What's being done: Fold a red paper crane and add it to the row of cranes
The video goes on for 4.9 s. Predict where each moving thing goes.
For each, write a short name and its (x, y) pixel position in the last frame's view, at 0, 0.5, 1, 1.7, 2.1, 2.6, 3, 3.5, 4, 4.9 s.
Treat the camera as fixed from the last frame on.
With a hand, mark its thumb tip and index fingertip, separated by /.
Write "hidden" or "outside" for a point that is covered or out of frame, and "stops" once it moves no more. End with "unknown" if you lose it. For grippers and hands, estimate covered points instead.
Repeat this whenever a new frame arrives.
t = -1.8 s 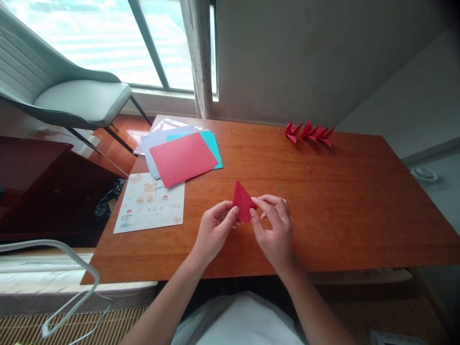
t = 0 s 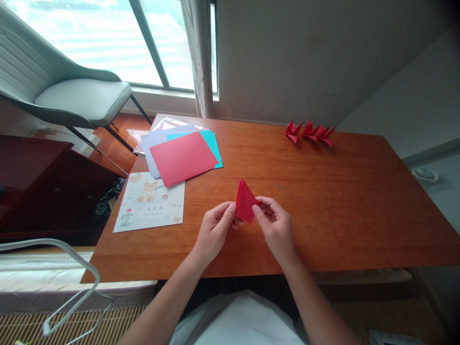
left hand: (239, 206)/(247, 215) (239, 208)/(246, 209) (242, 208)/(247, 211) (239, 206)/(247, 209) (247, 215)/(246, 213) (250, 217)/(245, 220) (254, 217)/(251, 218) (249, 215)/(247, 215) (244, 214)/(243, 205) (241, 217)/(243, 205)
right hand: (254, 207)/(251, 201) (253, 208)/(251, 202) (253, 208)/(250, 203) (252, 209)/(249, 204) (250, 210)/(248, 210) (243, 201)/(242, 206) (250, 188)/(247, 191) (248, 191)/(239, 195) (255, 211)/(253, 206) (256, 216)/(253, 208)

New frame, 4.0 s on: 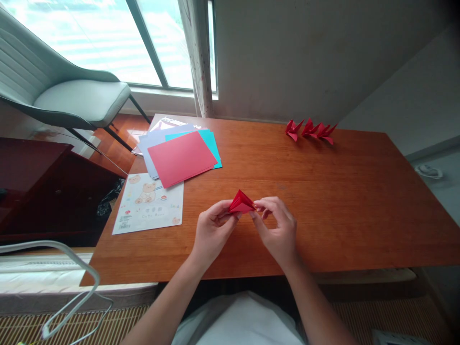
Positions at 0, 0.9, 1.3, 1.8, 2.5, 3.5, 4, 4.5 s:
partly folded red origami paper: (241, 203) (244, 210) (245, 211) (245, 210) (246, 212) (247, 219) (248, 219) (248, 222)
left hand: (243, 215)/(243, 206) (241, 218)/(242, 206) (240, 218)/(243, 207) (243, 220)/(245, 207) (248, 222)/(247, 213) (248, 221)/(246, 224) (249, 221)/(248, 223) (243, 215)/(249, 216)
right hand: (254, 212)/(252, 206) (255, 217)/(253, 209) (255, 217)/(253, 210) (255, 216)/(252, 210) (253, 215)/(246, 214) (248, 211)/(246, 212) (252, 207)/(246, 205) (252, 208)/(244, 206)

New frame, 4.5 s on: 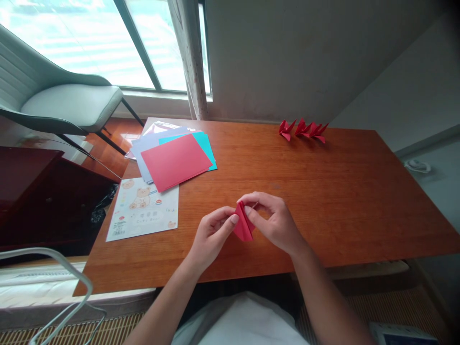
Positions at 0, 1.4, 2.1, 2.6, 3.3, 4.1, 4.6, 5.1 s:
partly folded red origami paper: (243, 223) (235, 227) (236, 227) (242, 215) (241, 209) (242, 222) stops
left hand: (238, 217)/(245, 217) (233, 214)/(233, 214) (235, 217)/(235, 216) (246, 225)/(243, 229) (247, 223)/(248, 224) (246, 228)/(246, 218) stops
right hand: (247, 209)/(239, 207) (238, 211)/(236, 215) (235, 215)/(235, 216) (247, 199)/(247, 204) (244, 206)/(242, 207) (256, 218)/(250, 216) stops

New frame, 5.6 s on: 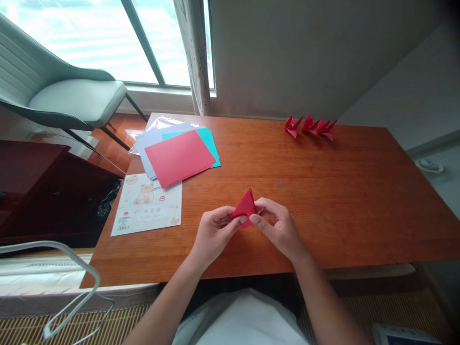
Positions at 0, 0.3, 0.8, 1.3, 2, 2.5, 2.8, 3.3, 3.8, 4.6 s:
partly folded red origami paper: (245, 208) (246, 212) (250, 210) (240, 207) (245, 209) (242, 210) (248, 213) (242, 199) (239, 200) (236, 201)
left hand: (246, 219)/(246, 221) (251, 221)/(246, 227) (253, 221)/(250, 226) (231, 205)/(238, 221) (247, 219)/(245, 216) (247, 221)/(245, 223) (250, 224)/(247, 228) (243, 211)/(243, 213) (242, 214)/(244, 213) (232, 206)/(238, 202)
right hand: (249, 216)/(247, 216) (245, 201)/(253, 216) (253, 187)/(249, 197) (251, 208)/(244, 213) (256, 204)/(245, 208) (245, 211)/(244, 215) (250, 193)/(248, 196) (255, 193)/(253, 186) (249, 203)/(246, 197) (250, 220)/(232, 210)

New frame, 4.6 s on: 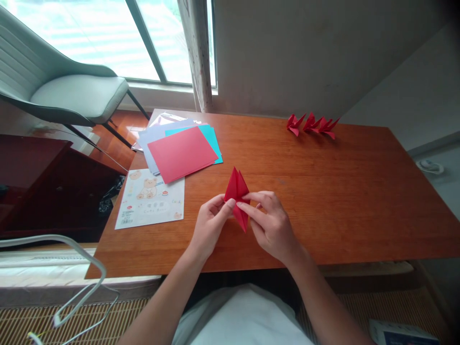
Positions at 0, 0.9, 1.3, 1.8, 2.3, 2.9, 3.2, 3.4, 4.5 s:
partly folded red origami paper: (238, 196) (247, 211) (245, 206) (243, 205) (255, 195) (258, 192) (242, 194) (239, 195) (236, 202)
left hand: (235, 201)/(241, 198) (247, 207)/(247, 215) (252, 215)/(249, 216) (240, 204)/(244, 203) (245, 214)/(255, 196) (248, 217)/(257, 195) (240, 212)/(247, 192) (238, 205)/(244, 192) (232, 202)/(239, 197)
right hand: (251, 215)/(234, 205) (242, 201)/(244, 207) (244, 198)/(245, 204) (245, 193)/(247, 204) (256, 187)/(258, 197) (257, 187)/(256, 183) (241, 201)/(243, 186) (246, 199)/(244, 186) (245, 205)/(234, 207)

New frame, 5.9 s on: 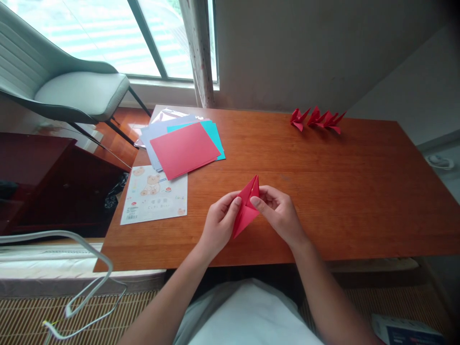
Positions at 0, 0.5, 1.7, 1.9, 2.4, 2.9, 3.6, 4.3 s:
partly folded red origami paper: (246, 205) (249, 209) (244, 203) (240, 204) (241, 203) (245, 208) (239, 213) (243, 210)
left hand: (245, 198)/(251, 194) (257, 210)/(250, 214) (245, 201)/(246, 196) (243, 201)/(245, 197) (239, 200)/(241, 197) (244, 204)/(245, 203) (241, 207)/(240, 208) (246, 204)/(245, 202)
right hand: (251, 200)/(248, 199) (249, 196)/(254, 209) (254, 196)/(248, 192) (254, 197)/(246, 194) (253, 198)/(245, 197) (254, 197)/(250, 204) (253, 203)/(248, 207) (254, 199)/(250, 203)

